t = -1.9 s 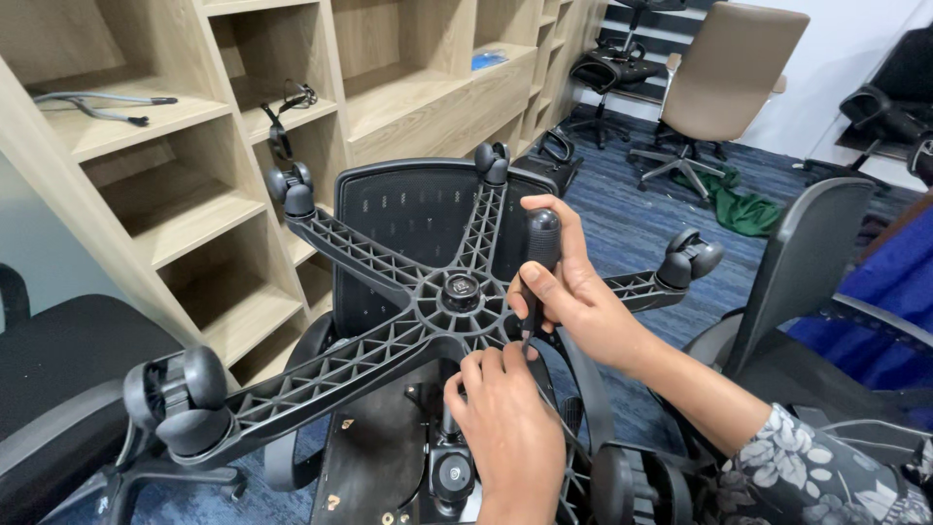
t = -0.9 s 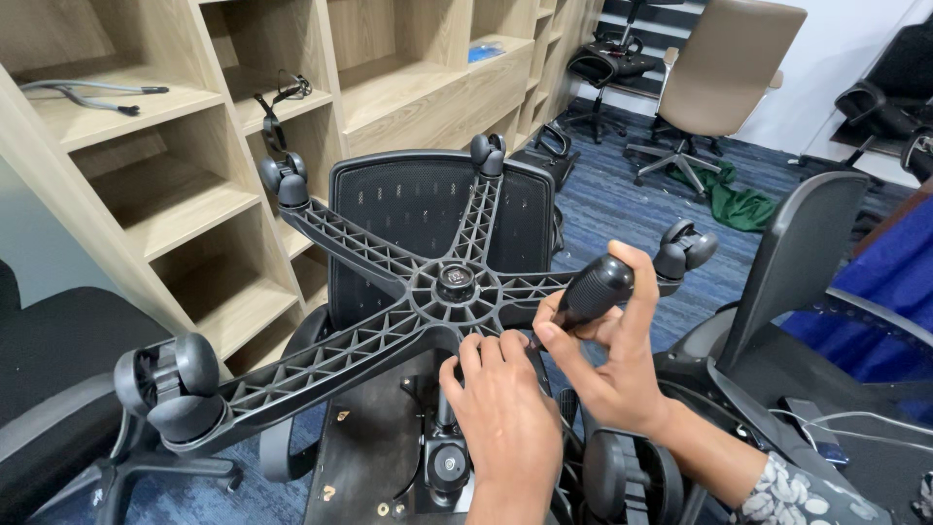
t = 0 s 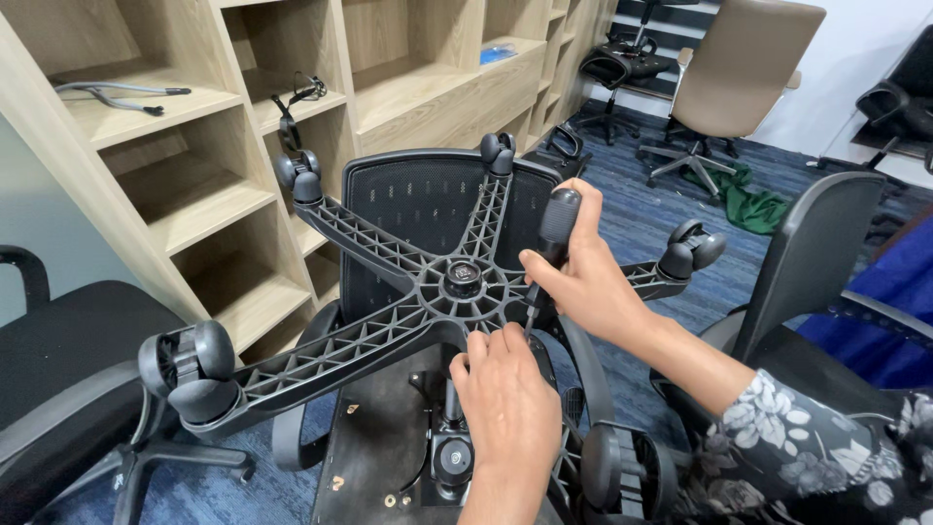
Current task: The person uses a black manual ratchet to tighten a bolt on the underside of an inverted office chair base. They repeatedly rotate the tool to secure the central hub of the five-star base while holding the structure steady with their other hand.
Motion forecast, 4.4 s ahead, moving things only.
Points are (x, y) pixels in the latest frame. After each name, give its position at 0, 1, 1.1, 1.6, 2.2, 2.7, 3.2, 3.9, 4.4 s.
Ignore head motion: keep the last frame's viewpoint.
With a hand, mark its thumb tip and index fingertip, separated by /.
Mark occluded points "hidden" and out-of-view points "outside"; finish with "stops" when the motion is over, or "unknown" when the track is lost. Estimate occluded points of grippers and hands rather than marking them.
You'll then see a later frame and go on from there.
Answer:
black ratchet screwdriver: (550, 251) (548, 247) (556, 253) (604, 299) (563, 258) (569, 327) (548, 268) (586, 289) (541, 270)
left hand: (518, 369)/(518, 343) (531, 358)/(523, 349) (531, 359)/(524, 350) (532, 364)/(523, 347) (536, 353)/(523, 352) (535, 357)/(523, 353) (529, 354)/(521, 350) (532, 361)/(525, 347) (522, 357)/(516, 340)
right hand: (530, 256)/(564, 195) (526, 255)/(566, 181) (532, 255)/(578, 182) (567, 301)/(623, 253) (534, 259)/(581, 208) (532, 353)/(548, 318) (518, 293)/(537, 250) (555, 319)/(562, 297) (557, 270)/(535, 216)

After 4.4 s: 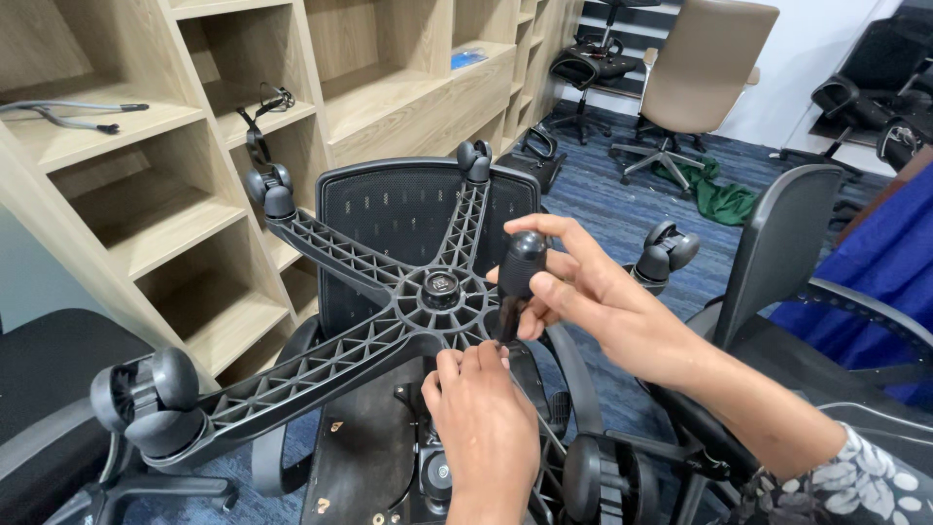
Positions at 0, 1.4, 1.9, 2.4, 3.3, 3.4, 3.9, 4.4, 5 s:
black ratchet screwdriver: (516, 281) (529, 280) (513, 279) (511, 286) (524, 275) (518, 276) (525, 285) (537, 281) (536, 280)
right hand: (532, 282)/(508, 227) (513, 293)/(516, 237) (523, 288)/(511, 240) (523, 280)/(502, 244) (535, 255)/(529, 208) (546, 265)/(510, 220) (530, 280)/(502, 225) (527, 280)/(534, 249) (538, 285)/(537, 242)

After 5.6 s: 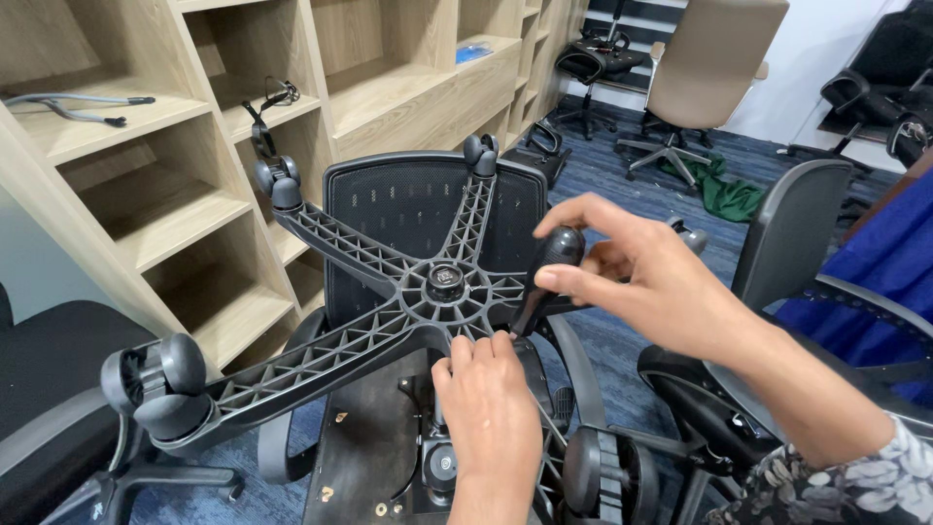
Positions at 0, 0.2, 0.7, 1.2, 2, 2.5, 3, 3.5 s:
black ratchet screwdriver: (548, 276) (542, 287) (548, 278) (550, 289) (495, 276) (556, 291) (541, 295) (564, 289)
left hand: (503, 368)/(504, 349) (503, 367)/(502, 349) (502, 365)/(504, 352) (504, 364)/(505, 349) (489, 387)/(490, 361) (508, 373)/(494, 349) (496, 377)/(493, 339) (509, 376)/(499, 355)
right hand: (541, 283)/(536, 233) (556, 293)/(518, 243) (568, 288)/(526, 226) (550, 302)/(534, 239) (584, 301)/(548, 219) (573, 287)/(550, 247) (582, 282)/(542, 252) (569, 288)/(586, 236)

